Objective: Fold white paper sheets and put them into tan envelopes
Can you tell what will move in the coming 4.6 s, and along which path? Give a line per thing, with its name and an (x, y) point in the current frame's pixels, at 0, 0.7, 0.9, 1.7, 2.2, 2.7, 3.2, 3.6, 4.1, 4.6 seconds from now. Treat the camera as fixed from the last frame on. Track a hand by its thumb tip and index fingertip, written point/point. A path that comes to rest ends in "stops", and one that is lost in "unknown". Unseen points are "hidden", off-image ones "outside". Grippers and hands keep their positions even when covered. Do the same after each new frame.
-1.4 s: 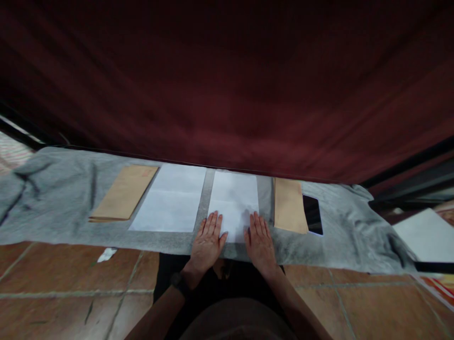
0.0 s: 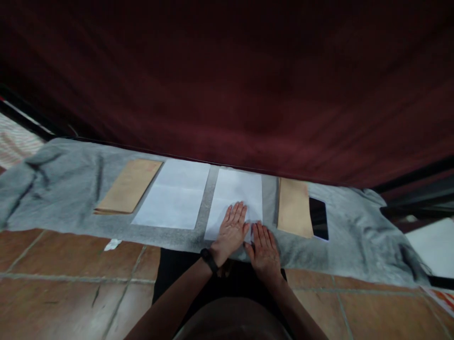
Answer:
white paper sheet: (236, 202) (237, 202) (236, 203) (237, 204) (238, 206) (236, 205) (236, 205) (236, 205) (234, 208) (234, 212)
left hand: (247, 224)/(246, 207) (248, 200)/(245, 186) (249, 195)/(246, 182) (226, 242)/(229, 225) (226, 243)/(233, 229) (217, 241)/(227, 229) (215, 245)/(226, 230) (215, 245)/(225, 231) (212, 249)/(225, 237) (200, 245)/(219, 229)
right hand: (247, 245)/(253, 226) (248, 244)/(254, 226) (247, 243)/(253, 225) (247, 244)/(254, 226) (235, 244)/(234, 228) (245, 249)/(246, 231) (244, 250)/(246, 232) (238, 251)/(237, 234) (252, 249)/(246, 235) (258, 252)/(247, 241)

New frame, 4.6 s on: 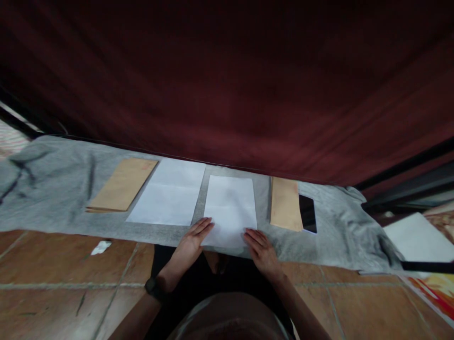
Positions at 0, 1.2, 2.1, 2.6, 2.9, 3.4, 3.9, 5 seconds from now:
left hand: (197, 241)/(215, 225) (197, 239)/(213, 229) (201, 231)/(209, 225) (208, 213)/(206, 218) (208, 208)/(207, 212) (208, 206)/(207, 206) (209, 206)/(207, 205) (237, 205)/(236, 194)
right hand: (252, 246)/(242, 235) (262, 250)/(246, 237) (257, 235)/(252, 229) (255, 221)/(256, 213) (254, 216)/(260, 206) (253, 214)/(256, 204) (253, 214)/(254, 205) (234, 211)/(234, 198)

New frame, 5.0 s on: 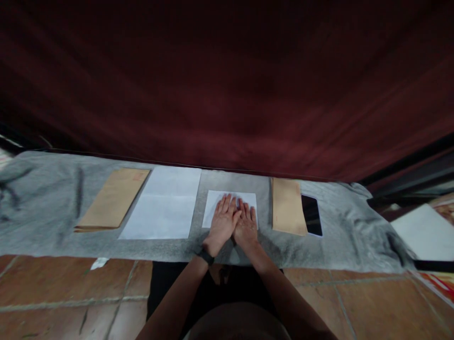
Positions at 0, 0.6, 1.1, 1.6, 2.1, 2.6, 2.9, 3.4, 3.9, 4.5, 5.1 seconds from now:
left hand: (237, 212)/(235, 200) (225, 210)/(223, 197) (223, 211)/(223, 197) (225, 210)/(222, 197) (243, 210)/(242, 198) (231, 208)/(226, 195) (224, 211)/(219, 197) stops
right hand: (233, 218)/(233, 204) (234, 215)/(234, 203) (226, 208)/(227, 197) (242, 209)/(249, 197) (246, 211)/(249, 198) (243, 210)/(250, 198) (243, 210)/(250, 198) (233, 208)/(238, 196) (231, 209)/(234, 197) (245, 209)/(252, 197) (230, 224)/(232, 209)

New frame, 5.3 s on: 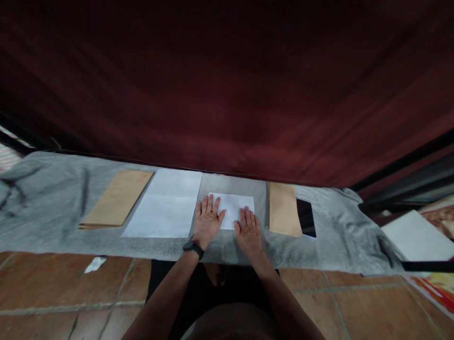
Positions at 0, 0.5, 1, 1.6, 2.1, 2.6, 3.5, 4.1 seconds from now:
white paper sheet: (231, 212) (231, 212) (241, 206) (232, 218) (229, 215) (229, 216) (230, 215) (227, 206)
left hand: (223, 212)/(219, 199) (223, 212)/(218, 199) (212, 211)/(208, 200) (217, 220)/(209, 205) (213, 214)/(208, 200) (227, 216)/(221, 203) (220, 202)/(219, 192) (205, 211)/(207, 210)
right hand: (237, 224)/(242, 211) (250, 216)/(253, 210) (253, 219)/(250, 218) (231, 249)/(221, 252) (232, 226)/(232, 212) (233, 225)/(234, 212) (218, 246)/(219, 229) (233, 234)/(233, 218)

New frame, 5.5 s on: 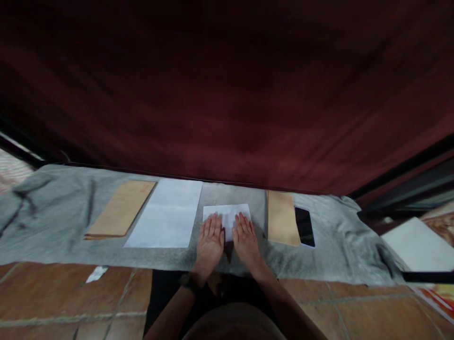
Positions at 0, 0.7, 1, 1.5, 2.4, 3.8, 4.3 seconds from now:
white paper sheet: (226, 222) (226, 223) (226, 221) (242, 201) (230, 224) (227, 225) (226, 225)
left hand: (220, 233)/(219, 218) (209, 234)/(204, 221) (210, 228)/(208, 224) (220, 221)/(220, 217) (214, 230)/(211, 215) (212, 231)/(207, 216) (230, 224)/(228, 211)
right hand: (236, 231)/(236, 218) (234, 229)/(235, 217) (232, 233)/(232, 219) (253, 214)/(242, 208) (231, 238)/(228, 225) (239, 232)/(243, 218) (240, 233)/(243, 218)

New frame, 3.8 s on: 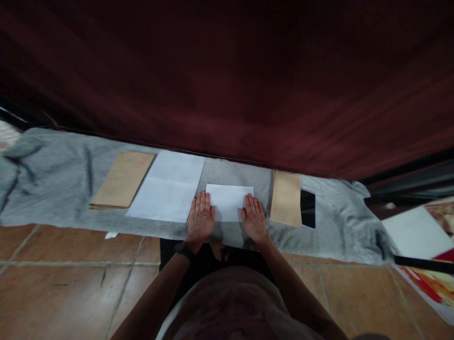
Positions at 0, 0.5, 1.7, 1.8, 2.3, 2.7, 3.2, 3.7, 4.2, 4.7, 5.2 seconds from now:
left hand: (215, 208)/(210, 193) (232, 203)/(231, 189) (219, 208)/(217, 193) (219, 209)/(217, 194) (228, 223)/(231, 208) (220, 224)/(221, 208) (227, 210)/(227, 195) (219, 204)/(215, 189) stops
right hand: (241, 210)/(246, 197) (242, 211)/(246, 197) (241, 207)/(247, 194) (241, 207)/(247, 194) (238, 212)/(240, 198) (238, 226)/(241, 210) (244, 228)/(247, 212) (246, 219)/(245, 206) (227, 201)/(227, 190) (243, 194)/(244, 185) unknown

